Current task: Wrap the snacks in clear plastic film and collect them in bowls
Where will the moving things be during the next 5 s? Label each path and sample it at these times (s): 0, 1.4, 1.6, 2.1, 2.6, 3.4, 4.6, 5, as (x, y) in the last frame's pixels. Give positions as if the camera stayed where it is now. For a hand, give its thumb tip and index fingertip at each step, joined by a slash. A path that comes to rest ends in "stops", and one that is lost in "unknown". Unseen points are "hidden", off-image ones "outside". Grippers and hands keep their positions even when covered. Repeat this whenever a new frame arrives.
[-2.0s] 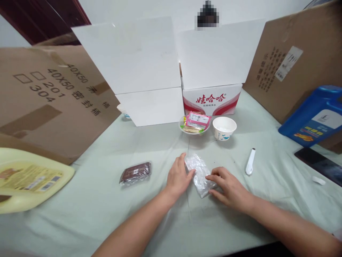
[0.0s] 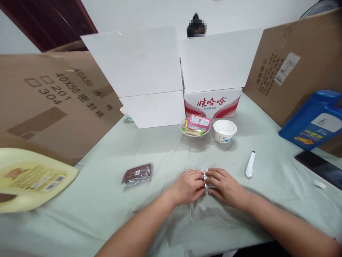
dark brown snack packet: (137, 174) (191, 169) (199, 176) (200, 175) (201, 174) (201, 174) (202, 176) (196, 172)
clear plastic film: (137, 176) (192, 174) (200, 177) (201, 175) (203, 174) (198, 175) (198, 178) (195, 180)
white utility knife: (250, 164) (249, 167) (246, 166) (218, 171) (243, 165) (237, 169) stops
left hand: (206, 189)/(207, 189) (182, 174)/(188, 166) (189, 172)/(189, 171) (195, 183)/(197, 170) (196, 176)/(197, 171) (173, 178)/(177, 180) (192, 183)/(197, 171) (194, 191)/(192, 159)
right hand: (210, 188)/(206, 181) (254, 162)/(245, 161) (239, 157)/(243, 151) (220, 173)/(210, 168) (226, 167)/(223, 157) (221, 178)/(218, 182) (217, 180)/(210, 177) (205, 176)/(198, 165)

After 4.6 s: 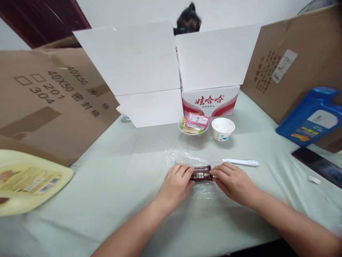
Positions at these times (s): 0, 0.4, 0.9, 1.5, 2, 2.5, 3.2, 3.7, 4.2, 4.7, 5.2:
dark brown snack packet: (200, 173) (195, 170) (193, 153) (193, 125) stops
clear plastic film: (197, 176) (194, 178) (200, 176) (197, 173) (198, 177) (200, 184) (203, 181) (216, 182) (203, 175) (206, 174) (206, 172)
left hand: (191, 181)/(195, 169) (193, 189)/(191, 158) (192, 192)/(184, 157) (192, 192)/(189, 164) (186, 201)/(184, 184) (173, 186)/(172, 181) (179, 165)/(181, 161) (206, 200)/(209, 178) (187, 177)/(187, 160) (174, 191)/(176, 194) (177, 165)/(178, 166)
right hand: (215, 178)/(209, 175) (204, 174)/(197, 163) (200, 151)/(196, 145) (192, 146)/(186, 141) (223, 210)/(208, 191) (223, 175)/(220, 177) (229, 172)/(226, 170) (240, 168)/(239, 166) (224, 183)/(220, 165) (237, 183)/(238, 188) (235, 169)/(234, 171)

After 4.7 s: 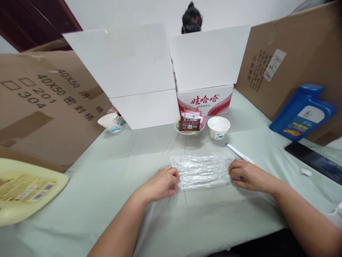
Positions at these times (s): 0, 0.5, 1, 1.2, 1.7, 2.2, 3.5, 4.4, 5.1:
clear plastic film: (203, 172) (203, 171) (206, 171) (208, 177) (210, 179) (203, 175) (200, 175) (204, 174) (199, 174)
left hand: (173, 190)/(174, 193) (174, 165)/(176, 166) (180, 164)/(182, 162) (204, 197)/(205, 176) (211, 219)/(221, 199) (209, 215)/(217, 190) (194, 179)/(196, 178) (195, 184)/(203, 183) (191, 180)/(195, 179)
right hand: (233, 180)/(234, 184) (231, 165)/(231, 168) (231, 166)/(233, 168) (230, 177)/(226, 175) (209, 158)/(205, 163) (204, 167)/(198, 161) (205, 178)/(201, 172) (205, 167)/(204, 168) (206, 176)/(203, 180)

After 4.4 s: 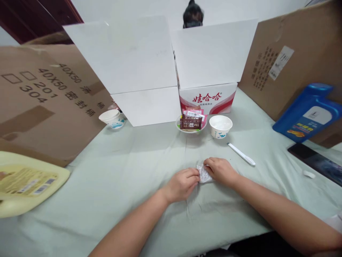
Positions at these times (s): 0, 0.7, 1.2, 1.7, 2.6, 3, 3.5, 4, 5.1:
dark brown snack packet: (191, 123) (191, 123) (191, 123) (191, 123) (250, 119) (249, 111) (248, 102) stops
white paper bowl with blue print: (220, 126) (220, 126) (218, 126) (245, 108) (242, 93) stops
shallow bowl of pink and green snack packets: (191, 126) (191, 126) (191, 126) (191, 126) (249, 121) (247, 114) (246, 106) stops
white paper bowl with blue print: (112, 121) (112, 121) (112, 121) (112, 121) (112, 121) (112, 121) (112, 121) (107, 118) (87, 158)
white paper bowl with blue print: hidden hidden hidden (107, 116) (107, 116) (107, 116) (107, 116) (102, 113) (81, 153)
bunch of red and blue wrapped snacks: hidden hidden (112, 105) (112, 105) (112, 105) (112, 105) (112, 105) (112, 105) (114, 131)
left hand: (195, 183)/(203, 182) (191, 179)/(195, 178) (190, 178)/(194, 176) (190, 178)/(194, 176) (189, 177)/(194, 175) (192, 179)/(194, 175) (176, 165)/(179, 164) (119, 116)/(119, 109) (118, 144)/(117, 141)
right hand: (205, 167)/(204, 167) (207, 175)/(203, 179) (212, 134)/(215, 131) (235, 113)/(235, 108) (258, 128)/(259, 128) unknown

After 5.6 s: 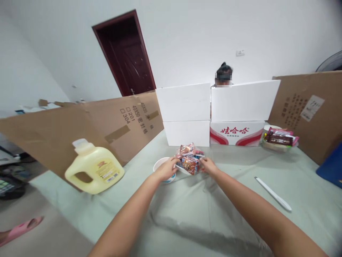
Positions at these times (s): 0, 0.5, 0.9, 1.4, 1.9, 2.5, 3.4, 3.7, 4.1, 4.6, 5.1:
white paper bowl with blue print: (166, 173) (171, 186) (171, 197) (148, 178) stops
white paper bowl with blue print: (162, 166) (171, 176) (171, 187) (233, 153) (232, 158) stops
white square dish: (188, 168) (189, 169) (189, 169) (189, 169) (186, 169) (189, 171) (194, 144) (201, 144) (216, 146) (217, 148) (218, 149)
left hand: (174, 169)/(181, 162) (168, 186)/(172, 173) (173, 199)/(158, 172) (150, 183)/(137, 168) (174, 158)/(169, 153) (183, 163)/(172, 151) (185, 172)/(177, 155) (185, 170)/(178, 155) (186, 169)/(177, 152) unknown

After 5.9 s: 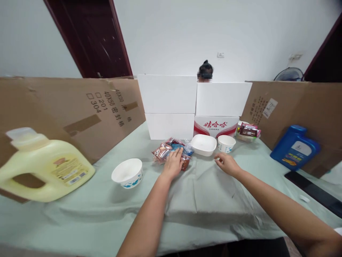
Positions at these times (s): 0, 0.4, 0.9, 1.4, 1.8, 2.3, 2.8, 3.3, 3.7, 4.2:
white utility knife: hidden (242, 171) (234, 164) (241, 173) (247, 172) stops
red-brown snack packet: (184, 163) (189, 167) (218, 182) (213, 182) (214, 180) (209, 177) (213, 190) (216, 181) (215, 184) (217, 170)
clear plastic film: (184, 163) (190, 168) (219, 181) (214, 182) (214, 180) (214, 178) (210, 191) (212, 182) (225, 202) (222, 201)
left hand: (182, 161)/(183, 149) (189, 170)/(190, 165) (214, 184)/(216, 180) (209, 183)/(209, 175) (204, 175)/(200, 173) (200, 174)/(202, 165) (204, 196)/(206, 200) (192, 192)/(200, 192) (200, 190)/(203, 169) (203, 207)/(204, 173)
right hand: (217, 160)/(215, 159) (246, 175)/(244, 167) (238, 168)/(233, 164) (244, 174)/(238, 173) (227, 172)/(224, 172) (232, 171)/(230, 163) (230, 187)/(225, 192) (237, 184)/(231, 187) (224, 188)/(221, 185) (221, 169)/(217, 166)

